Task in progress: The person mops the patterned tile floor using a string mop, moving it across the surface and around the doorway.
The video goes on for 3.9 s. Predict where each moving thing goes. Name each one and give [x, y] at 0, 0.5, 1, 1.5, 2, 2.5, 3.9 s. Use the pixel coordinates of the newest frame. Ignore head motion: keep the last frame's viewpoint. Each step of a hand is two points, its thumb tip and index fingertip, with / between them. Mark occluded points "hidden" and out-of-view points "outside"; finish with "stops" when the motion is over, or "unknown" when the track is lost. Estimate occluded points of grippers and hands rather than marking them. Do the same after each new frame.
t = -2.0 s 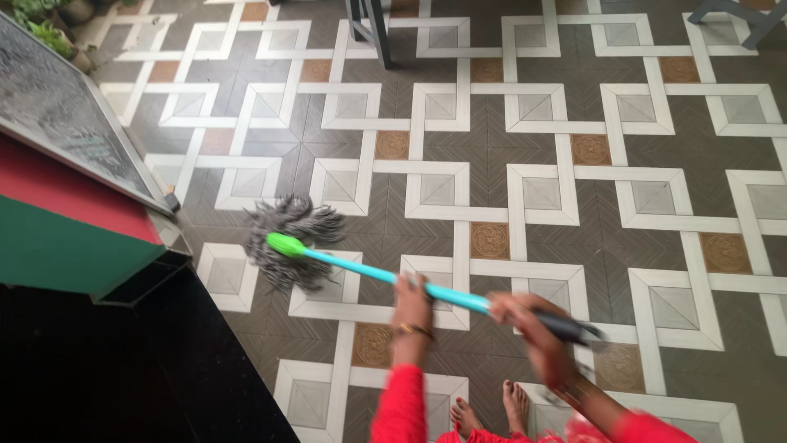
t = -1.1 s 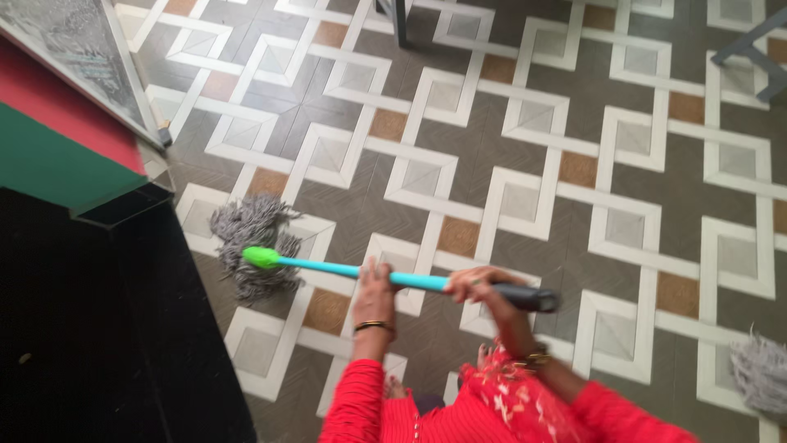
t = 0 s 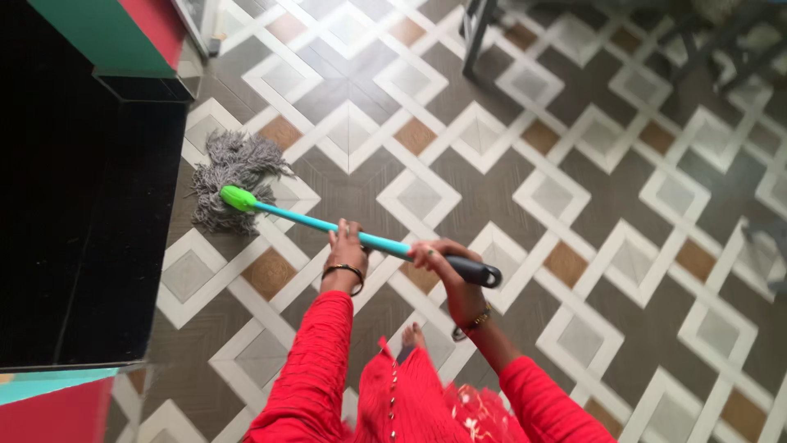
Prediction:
grey string mop with teal handle: [307, 221] [286, 188] [335, 194] [422, 220] [378, 219] [326, 201] [269, 253]
left hand: [367, 248]/[357, 228] [367, 203]/[350, 187] [368, 216]/[352, 203] [444, 234]/[425, 221] [419, 235]/[402, 222] [345, 199]/[324, 197] [331, 221]/[314, 213]
right hand: [432, 251]/[422, 262] [426, 184]/[430, 197] [424, 197]/[417, 201] [548, 211]/[543, 212] [525, 192]/[523, 201] [380, 134]/[385, 155] [370, 149]/[370, 167]

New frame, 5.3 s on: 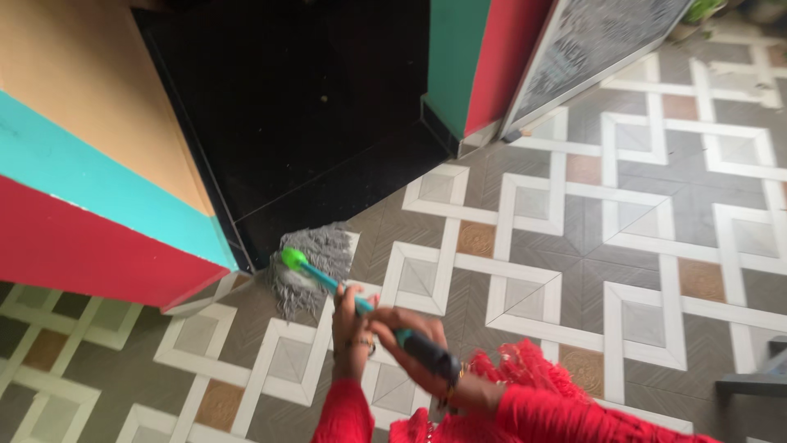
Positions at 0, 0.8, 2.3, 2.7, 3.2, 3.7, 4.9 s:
grey string mop with teal handle: [326, 281] [390, 181] [342, 207] [365, 210] [513, 181] [510, 200] [357, 261]
left hand: [373, 300]/[362, 293] [437, 198]/[435, 191] [370, 218]/[358, 208] [403, 224]/[393, 215] [547, 218]/[559, 197] [550, 264]/[553, 244] [402, 258]/[395, 244]
right hand: [373, 332]/[372, 320] [505, 164]/[492, 173] [395, 190]/[391, 195] [450, 211]/[447, 218] [681, 215]/[656, 220] [652, 294]/[632, 293] [452, 258]/[441, 261]

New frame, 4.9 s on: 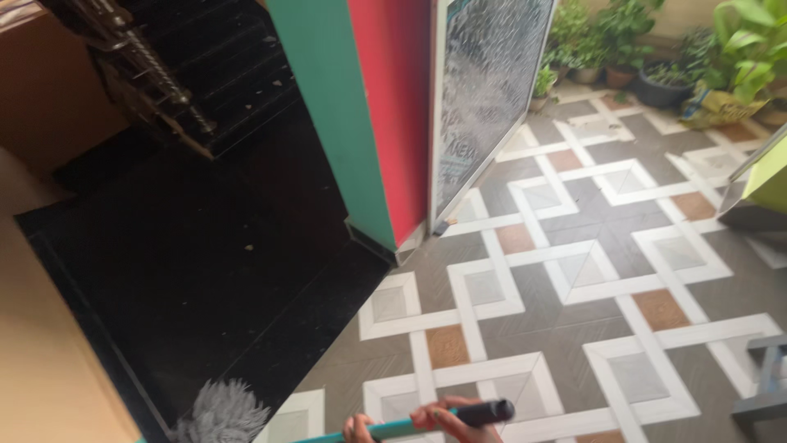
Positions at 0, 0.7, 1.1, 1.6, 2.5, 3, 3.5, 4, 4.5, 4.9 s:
grey string mop with teal handle: [330, 438] [456, 274] [434, 309] [371, 404] [481, 305] [546, 232] [470, 306] [402, 319] [457, 289] [555, 225]
left hand: [379, 402]/[366, 389] [508, 314]/[503, 298] [468, 330]/[466, 315] [401, 401]/[392, 388] [487, 318]/[481, 311] [561, 269]/[552, 252] [475, 340]/[458, 312] [415, 336]/[398, 325] [479, 312]/[473, 298] [565, 266]/[561, 253]
right hand: [429, 407]/[420, 410] [602, 307]/[581, 308] [580, 300]/[566, 306] [487, 372]/[481, 382] [659, 217]/[663, 255] [780, 225]/[770, 244] [616, 283]/[610, 308] [487, 273]/[492, 301] [620, 248]/[604, 247] [760, 221]/[744, 239]

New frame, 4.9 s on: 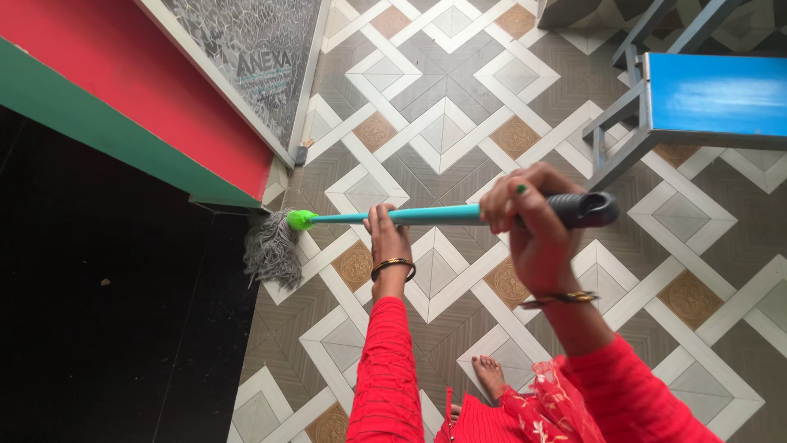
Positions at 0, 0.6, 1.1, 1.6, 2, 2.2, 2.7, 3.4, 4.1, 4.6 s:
grey string mop with teal handle: [348, 219] [272, 368] outside [174, 386] [291, 262] [283, 282] outside outside [140, 352] [202, 267]
left hand: [404, 224]/[393, 212] [347, 329]/[329, 319] [237, 413]/[205, 420] [241, 314]/[225, 319] [361, 239]/[345, 235] [355, 254]/[337, 248] [240, 366]/[224, 369] [189, 398]/[171, 402] [249, 282]/[217, 277] [296, 232]/[276, 220]
right hand: [521, 183]/[513, 207] [419, 265]/[423, 292] [167, 401]/[196, 420] [199, 301]/[229, 323] [411, 202]/[421, 234] [400, 212]/[409, 246] [177, 361]/[217, 381] [72, 407]/[109, 425] [193, 231]/[212, 259] [321, 180]/[322, 209]

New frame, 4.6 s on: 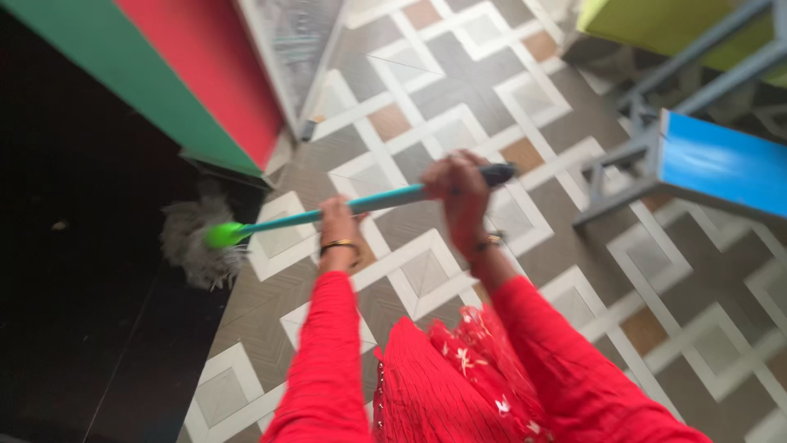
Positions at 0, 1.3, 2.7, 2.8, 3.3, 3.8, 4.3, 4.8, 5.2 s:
grey string mop with teal handle: [293, 220] [208, 350] [139, 393] [128, 406] [240, 274] [371, 183] [260, 322] outside [244, 413]
left hand: [362, 210]/[346, 195] [255, 296]/[242, 298] [214, 363]/[208, 355] [197, 377]/[190, 368] [287, 273]/[288, 260] [400, 189]/[409, 170] [305, 285]/[300, 269] [207, 417]/[192, 410] [294, 344]/[296, 340]
right hand: [454, 156]/[450, 182] [274, 217]/[289, 249] [212, 339]/[230, 369] [190, 358]/[209, 384] [361, 204]/[367, 235] [575, 111]/[572, 143] [391, 214]/[398, 245] [195, 396]/[221, 427] [366, 353]/[380, 394]

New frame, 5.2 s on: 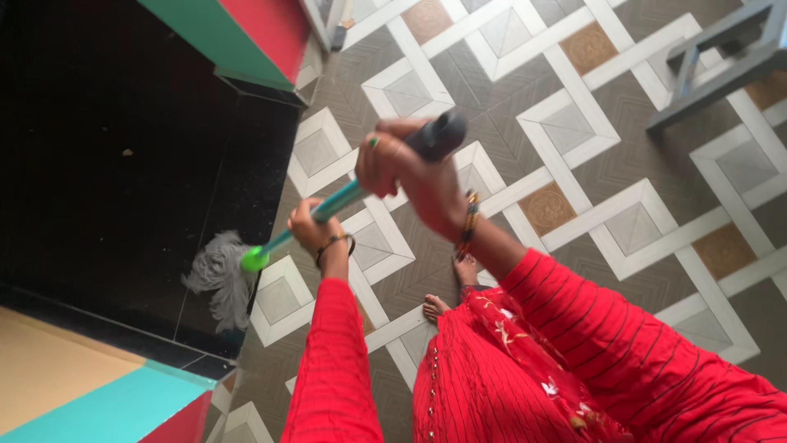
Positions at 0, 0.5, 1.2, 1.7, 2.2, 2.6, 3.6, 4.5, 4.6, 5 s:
grey string mop with teal handle: [280, 240] [371, 164] [248, 312] [212, 294] [260, 155] [328, 147] [233, 348] [325, 125] [335, 89] [334, 61]
left hand: [320, 209]/[322, 206] [428, 161]/[420, 151] [315, 269]/[303, 270] [263, 250]/[239, 254] [301, 150]/[275, 142] [381, 166]/[369, 149] [300, 311]/[286, 308] [376, 132]/[369, 125] [389, 110]/[382, 100] [359, 86]/[347, 74]
right hand: [373, 136]/[389, 176] [619, 104]/[608, 150] [327, 198]/[345, 229] [238, 147]/[264, 174] [330, 26]/[351, 66] [498, 87]/[501, 125] [319, 274]/[344, 300] outside/[485, 28] outside/[513, 8] outside

